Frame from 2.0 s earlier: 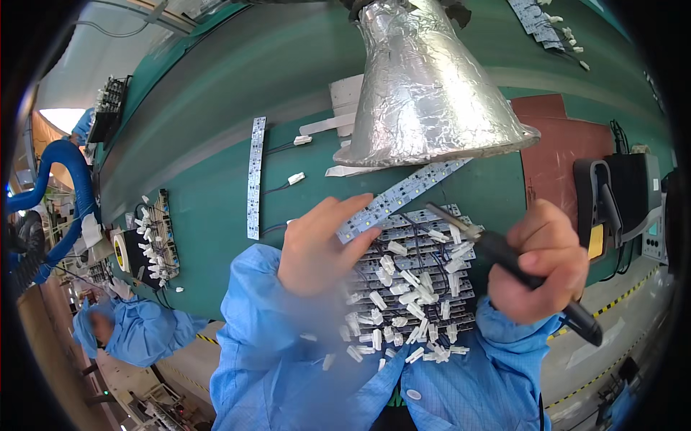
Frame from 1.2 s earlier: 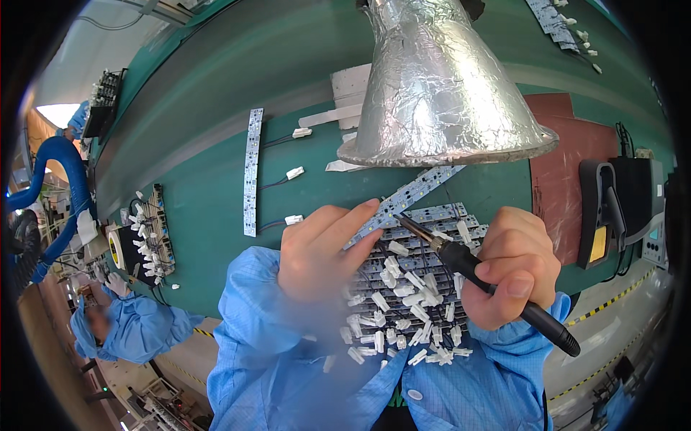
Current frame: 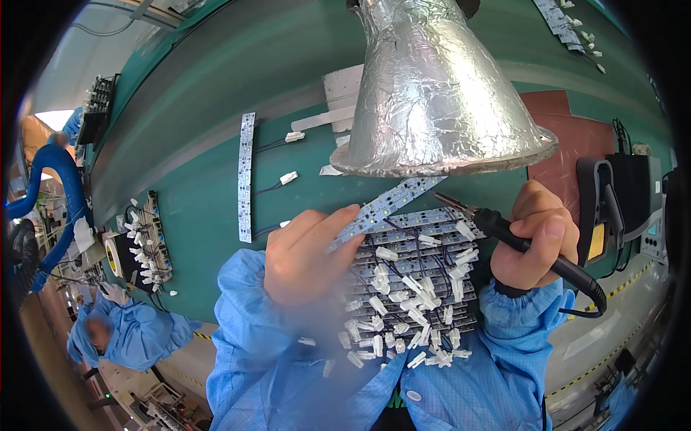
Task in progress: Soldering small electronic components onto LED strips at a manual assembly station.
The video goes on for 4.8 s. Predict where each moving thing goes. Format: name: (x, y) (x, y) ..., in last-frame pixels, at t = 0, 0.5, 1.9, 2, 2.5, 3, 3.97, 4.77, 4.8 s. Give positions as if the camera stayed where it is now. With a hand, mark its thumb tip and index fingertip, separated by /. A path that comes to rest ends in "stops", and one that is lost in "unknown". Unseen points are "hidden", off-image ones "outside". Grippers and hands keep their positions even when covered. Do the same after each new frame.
black soldering iron: (512, 235) (506, 234) (532, 200) (531, 200) (530, 199) (540, 199) (550, 196) stops
LED strip with white connectors: (387, 205) hidden (389, 201) (390, 201) (390, 200) (390, 200) (390, 200) (372, 197) (371, 197)
right hand: (554, 220)/(520, 227) (545, 216)/(515, 227) (563, 168)/(538, 193) (561, 169)/(537, 190) (560, 167)/(535, 192) (572, 169)/(545, 191) (585, 164)/(558, 189) (589, 168)/(563, 188) (589, 168)/(563, 189)

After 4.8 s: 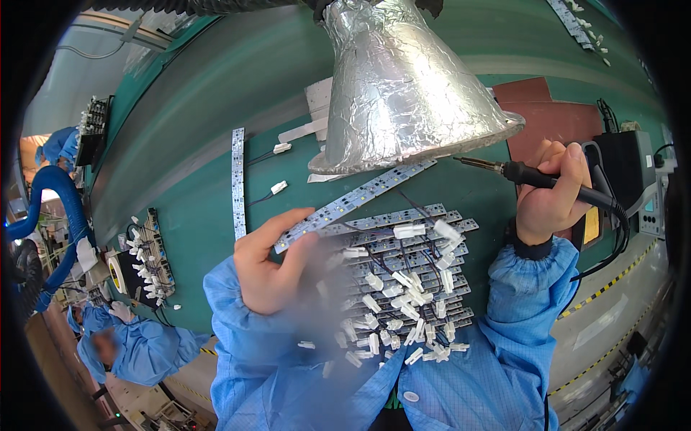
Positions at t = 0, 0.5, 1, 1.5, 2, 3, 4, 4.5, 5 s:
black soldering iron: (539, 179) (541, 178) (544, 180) (542, 179) (541, 178) (555, 191) (470, 265) (467, 262) (484, 254)
LED strip with white connectors: (356, 198) (382, 229) (282, 257) (224, 179) (224, 192) stops
LED strip with white connectors: (370, 223) (370, 223) (370, 223) (370, 223) (370, 223) (380, 188) stops
left hand: (314, 245)/(305, 213) (328, 273)/(315, 250) (221, 298)/(212, 262) (235, 222)/(225, 207) (258, 226)/(244, 197) (339, 210)/(338, 187) (353, 228)/(365, 193) (354, 229)/(365, 194) (354, 227)/(356, 187)

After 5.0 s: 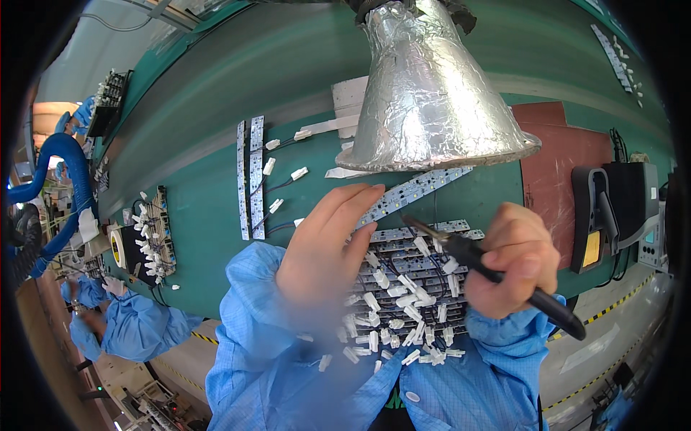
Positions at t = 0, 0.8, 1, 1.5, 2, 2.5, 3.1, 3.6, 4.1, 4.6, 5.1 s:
black soldering iron: (491, 265) (503, 230) (502, 230) (501, 229) (536, 211) (535, 207) (532, 205) (531, 205) (549, 206) (553, 198) (552, 197)
LED strip with white connectors: (403, 194) (393, 195) (394, 195) (393, 195) (396, 193) (393, 192) hidden hidden (395, 192) (384, 189) (255, 202)
left hand: (368, 227)/(375, 188) (359, 223)/(368, 193) (360, 225)/(369, 194) (360, 225)/(367, 197) (358, 224)/(366, 195) (353, 222)/(362, 193) unknown
right hand: (514, 255)/(496, 259) (535, 209)/(509, 220) (534, 208)/(509, 219) (535, 206)/(511, 219) (569, 184)/(543, 204) (566, 178)/(539, 200) (559, 175)/(535, 195) (559, 174)/(535, 196) (581, 182)/(554, 204) (588, 175)/(564, 195) (587, 173)/(564, 195)

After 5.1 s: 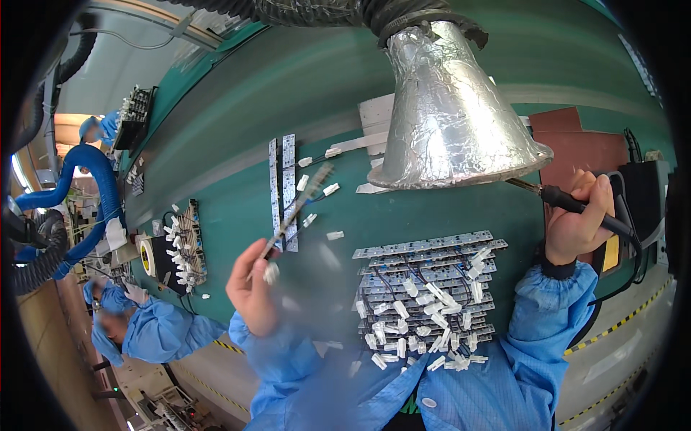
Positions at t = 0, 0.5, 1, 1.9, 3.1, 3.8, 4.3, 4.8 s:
black soldering iron: (570, 204) (570, 203) (568, 204) (578, 214) (486, 278) (486, 277) (525, 243) (521, 238)
LED strip with white connectors: (292, 215) (265, 192) (275, 194) stops
LED strip with white connectors: (423, 245) (423, 245) (423, 245) (420, 200) (415, 217) stops
left hand: (266, 260)/(267, 240) (276, 223)/(264, 210) (278, 222)/(267, 205) (394, 234)/(391, 204) (397, 245)/(403, 213) stops
right hand: (602, 178)/(581, 202) (599, 175)/(582, 202) (597, 175)/(580, 201) (620, 198)/(595, 217) (503, 270)/(492, 269) (493, 261)/(490, 268) (550, 224)/(532, 235) (548, 215)/(527, 227)

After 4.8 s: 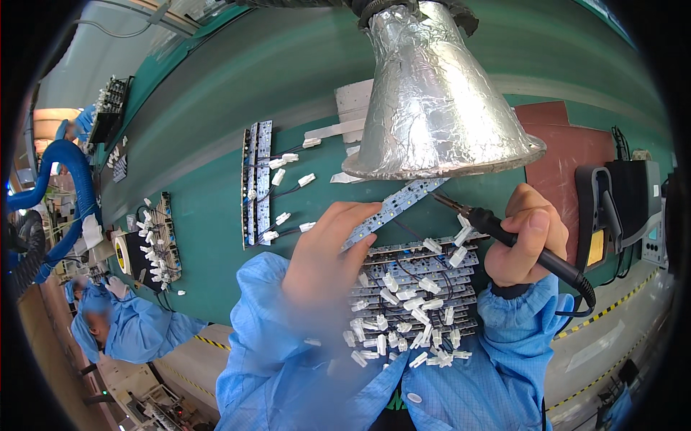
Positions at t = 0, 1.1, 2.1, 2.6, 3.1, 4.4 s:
black soldering iron: (507, 236) (506, 236) (540, 215) (543, 213) (531, 208) (538, 207)
right hand: (537, 213)/(513, 224) (536, 209)/(511, 223) (574, 186)/(548, 207) (577, 183)/(552, 207) (559, 178)/(535, 198) (571, 177)/(545, 196)

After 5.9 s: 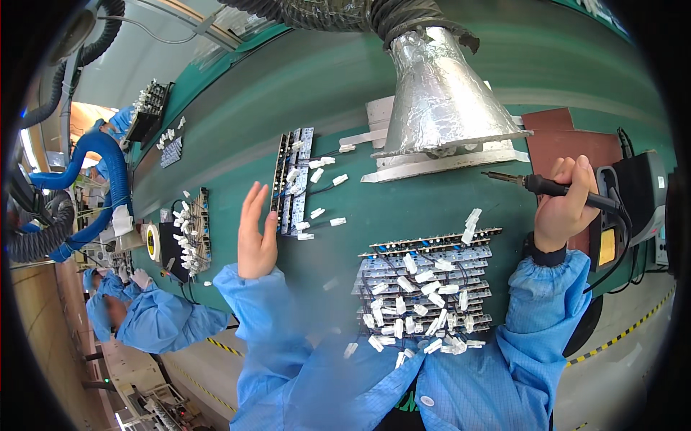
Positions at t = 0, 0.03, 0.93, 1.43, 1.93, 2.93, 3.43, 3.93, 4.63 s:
black soldering iron: (556, 189) (557, 189) (566, 195) (480, 251) (473, 255) (516, 227) (513, 227) (514, 227) (547, 204)
LED strip with white connectors: (434, 240) (434, 240) (419, 197) (423, 200) stops
left hand: (272, 214)/(272, 191) (270, 213)/(270, 190) (394, 229)/(395, 215) (399, 231)/(399, 202) (400, 233)/(402, 205) (400, 233)/(399, 205) (399, 235)/(398, 206) (399, 234)/(398, 206) (394, 235)/(392, 207)
right hand: (584, 158)/(566, 182) (584, 158)/(566, 182) (604, 174)/(582, 196) (509, 242)/(492, 246) (487, 242)/(482, 250) (542, 207)/(524, 220) (532, 203)/(520, 218) (533, 202)/(524, 218) (576, 174)/(555, 199)

